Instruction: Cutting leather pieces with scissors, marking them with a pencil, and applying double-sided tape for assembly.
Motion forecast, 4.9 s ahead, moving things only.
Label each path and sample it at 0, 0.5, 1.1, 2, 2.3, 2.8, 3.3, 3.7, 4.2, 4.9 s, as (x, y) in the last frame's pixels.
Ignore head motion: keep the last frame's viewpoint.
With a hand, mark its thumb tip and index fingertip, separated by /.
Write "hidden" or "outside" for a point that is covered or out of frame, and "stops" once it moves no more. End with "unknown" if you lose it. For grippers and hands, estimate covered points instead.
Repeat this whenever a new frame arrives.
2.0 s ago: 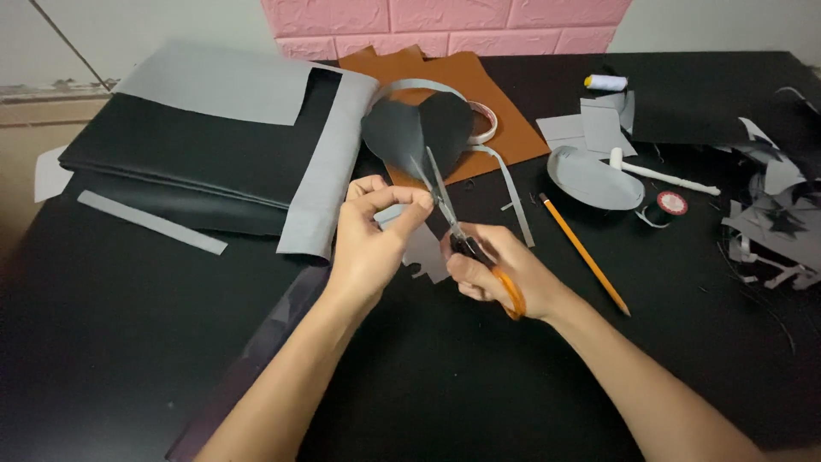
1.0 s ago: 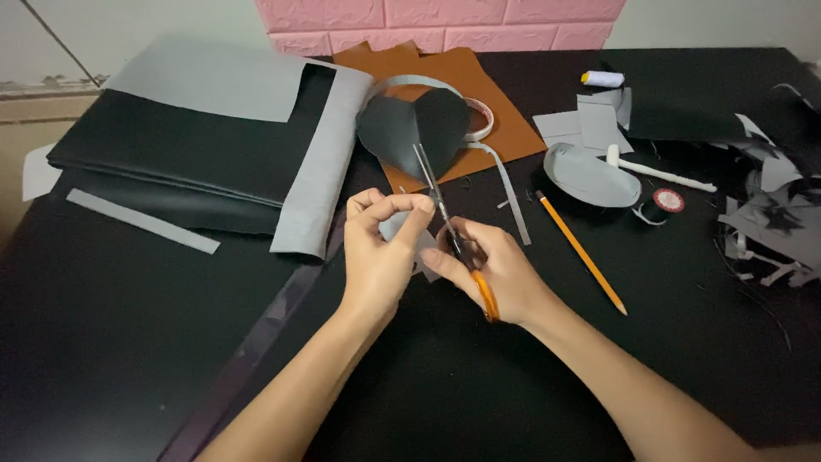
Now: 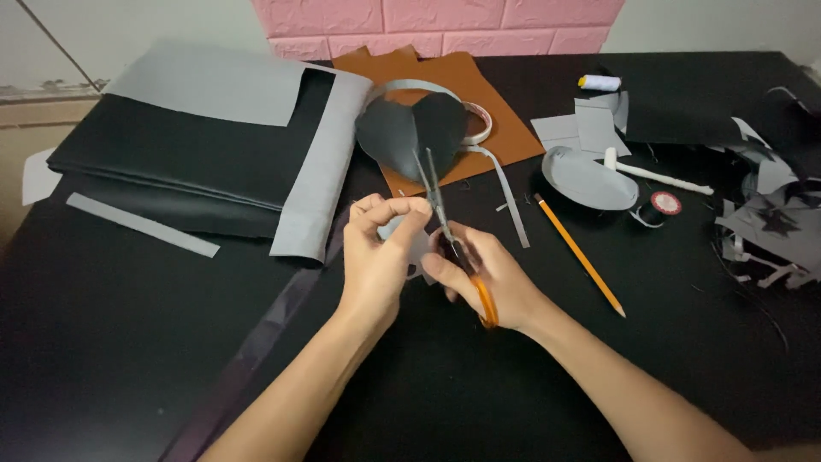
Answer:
orange-handled scissors: (450, 239) (530, 197) (528, 192) (517, 191) (518, 190) (472, 223) (439, 288) (496, 239) (496, 231) (503, 238)
tiny black leather heart: (431, 209) (452, 215) (456, 221) (442, 214) hidden hidden hidden hidden hidden hidden
left hand: (424, 211)/(426, 212) (445, 221)/(447, 219) (448, 223)/(451, 224) (432, 219)/(435, 221) (437, 257)/(443, 260) (369, 320)/(367, 307) (375, 271)/(375, 270) (390, 294)/(400, 283) (366, 328)/(377, 322) (368, 328)/(377, 324)
right hand: (419, 254)/(426, 263) (467, 217)/(491, 202) (473, 218)/(494, 199) (469, 220)/(481, 203) (468, 216)/(484, 201) (438, 256)/(444, 236) (413, 306)/(407, 284) (481, 268)/(514, 253) (506, 266)/(508, 230) (550, 250)/(574, 274)

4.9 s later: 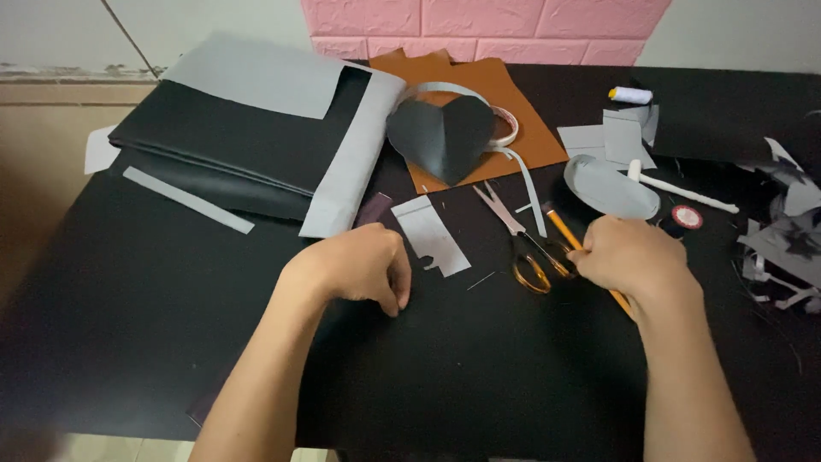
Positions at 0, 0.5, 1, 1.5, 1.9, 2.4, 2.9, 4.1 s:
orange pencil: (593, 262) (582, 270) (584, 213) (531, 210) (550, 208) (535, 195) (534, 201) (469, 195)
notched grey leather rectangle: (430, 236) (430, 236) (430, 236) (446, 239) (418, 230) stops
left hand: (389, 312)/(398, 310) (417, 227)/(421, 226) (433, 210)/(429, 220) (442, 221)/(442, 223) (444, 226)/(456, 222) (432, 264)/(423, 254) (409, 251)/(414, 241) (418, 261)/(408, 235)
right hand: (570, 256)/(592, 280) (574, 266)/(574, 230) (585, 225)/(574, 225) (538, 178)/(499, 188) (534, 180)/(499, 181) (472, 215)/(473, 241) (467, 220)/(471, 225) (430, 234)/(442, 256)

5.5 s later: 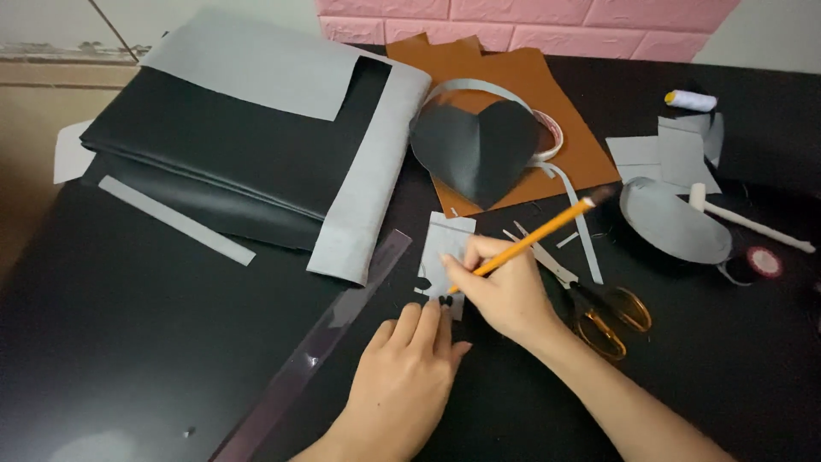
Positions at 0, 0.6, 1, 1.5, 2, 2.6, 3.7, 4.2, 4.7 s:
orange pencil: (529, 240) (511, 239) (516, 242) (519, 246) (517, 245) (521, 247) (661, 225) (741, 215) (820, 330)
left hand: (468, 353)/(444, 318) (470, 349)/(448, 306) (466, 347)/(447, 334) (466, 344)/(447, 335) (467, 341)/(451, 325) (465, 340)/(450, 317) (444, 289)/(435, 282) (409, 340)/(410, 337) (392, 280)/(408, 268)
right hand: (444, 261)/(471, 286) (446, 266)/(470, 286) (453, 261)/(482, 283) (457, 267)/(484, 285) (459, 268)/(486, 287) (458, 268)/(485, 287) (624, 150)/(577, 192) (654, 269)/(692, 320) (551, 300)/(546, 277)

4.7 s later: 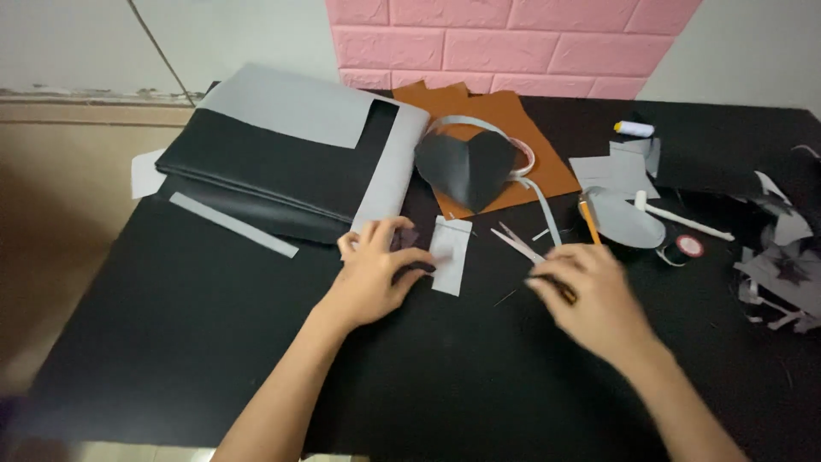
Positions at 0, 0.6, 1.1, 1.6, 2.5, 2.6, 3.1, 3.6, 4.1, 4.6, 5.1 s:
tiny black and grey leather cutout: (454, 342) (449, 350) (446, 351) (504, 245) (592, 199) (586, 204) (557, 233) (528, 262) (520, 266) (513, 264) (510, 263)
black heart-shaped leather bag with grey strap: (466, 168) (466, 168) (466, 168) (487, 170) (534, 147) (564, 186) (569, 261) (535, 313) (520, 332) stops
left hand: (421, 274)/(432, 265) (438, 334)/(432, 330) (450, 243)/(442, 249) (441, 188)/(440, 188) (482, 175)/(480, 170) (484, 206)/(483, 199) (481, 273)/(482, 266) (478, 276)/(478, 271) (442, 260)/(439, 256) (428, 306)/(432, 297) (479, 251)/(480, 246)
right hand: (534, 289)/(531, 274) (450, 351)/(456, 354) (443, 354)/(451, 354) (507, 251)/(504, 239) (583, 207)/(594, 202) (589, 206)/(598, 202) (544, 243)/(538, 237) (530, 271)/(522, 256) (519, 268)/(518, 257) (518, 266)/(517, 257) (515, 269)/(510, 259)

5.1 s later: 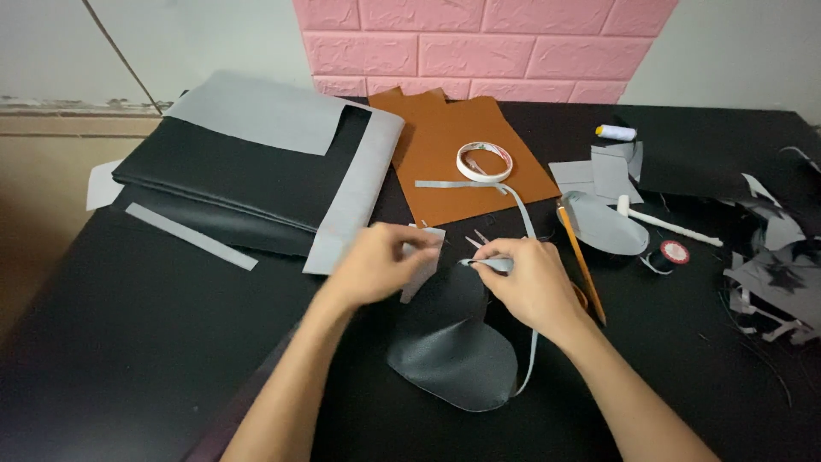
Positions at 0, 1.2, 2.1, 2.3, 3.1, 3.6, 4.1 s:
black heart-shaped leather bag with grey strap: (453, 339) (480, 368) (489, 335) (494, 331) (464, 315) (476, 340) (473, 335)
left hand: (437, 249)/(440, 245) (466, 285)/(466, 287) (457, 242)/(463, 234) (457, 241)/(459, 232) (444, 237)/(451, 231) (447, 250)/(449, 254) (445, 249)/(454, 241)
right hand: (478, 268)/(473, 258) (478, 276)/(466, 264) (499, 245)/(462, 231) (505, 242)/(457, 229) (481, 266)/(479, 244) (509, 256)/(501, 245) (502, 198)/(499, 188)

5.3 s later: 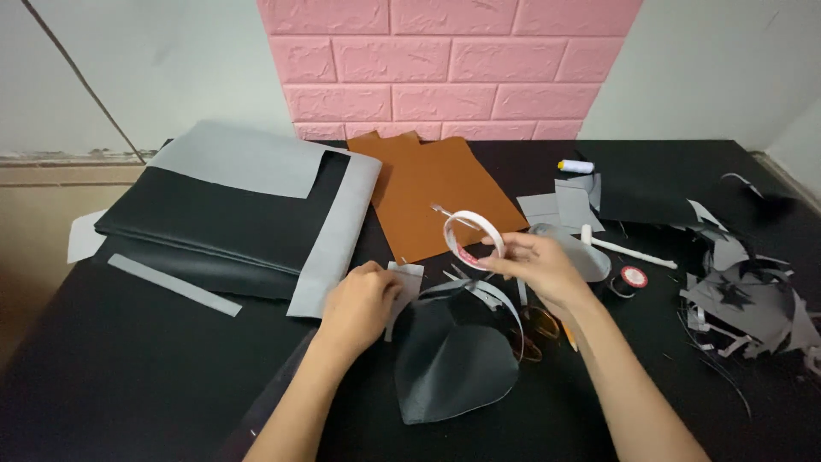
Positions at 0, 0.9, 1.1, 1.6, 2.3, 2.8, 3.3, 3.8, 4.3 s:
roll of white double-sided tape: (473, 240) (449, 295) (460, 297) (450, 304) (447, 302) (458, 301) (462, 301) (464, 303) (472, 305)
left hand: (391, 290)/(397, 287) (433, 300)/(443, 293) (428, 303)/(453, 296) (439, 308)/(463, 283) (433, 312)/(447, 290) (432, 294)/(447, 272) (443, 305)/(445, 262) (422, 283)/(449, 271) (458, 317)/(459, 270)
right hand: (479, 265)/(482, 243) (468, 307)/(482, 318) (501, 282)/(493, 303) (474, 287)/(492, 314) (463, 283)/(494, 317) (472, 266)/(494, 308) (471, 270)/(495, 309) (483, 259)/(509, 295) (492, 241)/(502, 289)

